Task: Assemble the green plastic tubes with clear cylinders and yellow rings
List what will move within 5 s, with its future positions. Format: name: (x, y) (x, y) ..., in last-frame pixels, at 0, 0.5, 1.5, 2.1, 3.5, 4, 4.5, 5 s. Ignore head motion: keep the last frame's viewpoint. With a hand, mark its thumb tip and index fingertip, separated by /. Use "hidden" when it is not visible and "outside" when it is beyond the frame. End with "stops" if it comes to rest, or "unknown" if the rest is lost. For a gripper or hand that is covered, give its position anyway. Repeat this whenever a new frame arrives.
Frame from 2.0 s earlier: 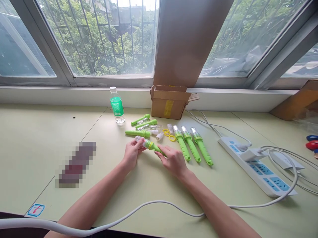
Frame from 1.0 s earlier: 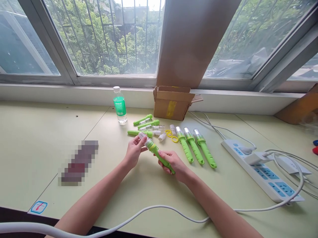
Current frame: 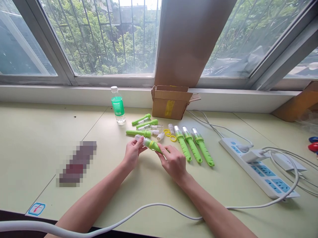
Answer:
green tube with clear cylinder cap: (154, 146) (153, 149) (154, 148) (154, 150) (155, 147) (163, 139) (177, 135) (187, 138)
left hand: (143, 138)/(146, 139) (145, 138)/(146, 142) (145, 139)/(147, 140) (145, 139)/(148, 138) (149, 142)/(153, 142) (154, 145)/(153, 144) stops
right hand: (159, 152)/(157, 144) (155, 154)/(153, 152) (157, 154)/(156, 147) (157, 152)/(154, 157) (156, 152)/(152, 152) (163, 148)/(165, 139) (179, 142)/(180, 132) (187, 143)/(188, 139)

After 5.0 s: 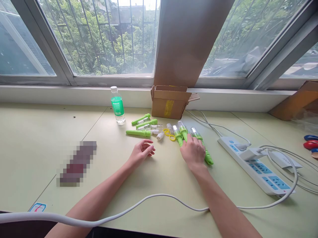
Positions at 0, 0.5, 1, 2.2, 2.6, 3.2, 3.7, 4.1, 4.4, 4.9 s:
left hand: (155, 146)/(154, 144) (155, 146)/(154, 144) (145, 141)/(149, 139) (154, 146)/(151, 143) (152, 145)/(152, 145) (153, 153)/(154, 149) (152, 152)/(154, 148) (151, 150)/(153, 146) (146, 145)/(145, 135) (145, 145)/(143, 132)
right hand: (187, 142)/(187, 138) (188, 143)/(187, 142) (188, 144)/(187, 142) (168, 147)/(164, 140) (166, 148)/(163, 142) (155, 159)/(153, 146) stops

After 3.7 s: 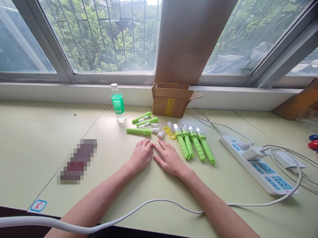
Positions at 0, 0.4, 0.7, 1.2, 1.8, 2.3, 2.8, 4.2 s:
green plastic tube: (139, 131) (139, 131) (139, 131) (139, 132) (138, 138) (143, 139) (146, 143) (153, 146)
left hand: (153, 150)/(155, 147) (152, 149)/(154, 144) (147, 143)/(146, 133) (146, 144)/(144, 131) (146, 144)/(146, 136) (150, 144)/(150, 137) (149, 146)/(146, 137) (150, 141)/(146, 136)

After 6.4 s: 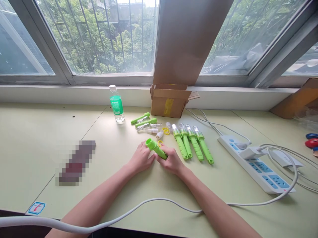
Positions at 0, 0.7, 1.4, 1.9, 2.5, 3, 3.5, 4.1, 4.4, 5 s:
green plastic tube: (158, 149) (168, 144) (171, 143) (171, 143) (171, 143) (171, 143) (171, 144) (163, 145) (161, 145) (159, 146)
yellow ring: (160, 143) (160, 147) (157, 149) hidden hidden (152, 150) (152, 146) (149, 140) (147, 138) (145, 136)
left hand: (155, 155)/(158, 147) (155, 155)/(156, 151) (155, 155)/(158, 150) (155, 154)/(156, 153) (151, 155)/(150, 149) (152, 154)/(153, 145) (150, 150)/(154, 146) (148, 145)/(148, 139) (146, 142)/(144, 137) (145, 141)/(142, 136)
right hand: (157, 155)/(164, 159) (161, 147)/(162, 155) (166, 144)/(164, 155) (166, 144)/(164, 153) (166, 143)/(165, 153) (166, 143)/(164, 154) (166, 144)/(164, 154) (159, 150)/(161, 155) (159, 151)/(165, 156) (161, 152)/(162, 155)

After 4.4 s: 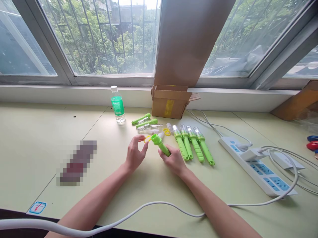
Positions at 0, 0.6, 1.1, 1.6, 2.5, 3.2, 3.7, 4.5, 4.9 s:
left hand: (147, 143)/(145, 138) (146, 141)/(142, 137) (149, 144)/(149, 140) (151, 144)/(149, 143) (152, 147)/(149, 145) stops
right hand: (160, 151)/(165, 157) (161, 153)/(163, 156) (162, 154)/(163, 157) (166, 154)/(164, 154) (166, 152)/(163, 150) (166, 153)/(163, 150) (160, 153)/(159, 148) stops

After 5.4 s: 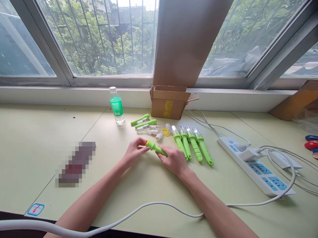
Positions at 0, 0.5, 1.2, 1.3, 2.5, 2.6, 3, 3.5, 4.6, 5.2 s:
right hand: (159, 153)/(158, 147) (158, 153)/(156, 149) (156, 153)/(155, 150) (156, 153)/(155, 150) (156, 153)/(157, 157) (156, 153)/(160, 159) (157, 152)/(162, 161) (158, 151)/(157, 158) (158, 152)/(156, 156) (159, 152)/(158, 153)

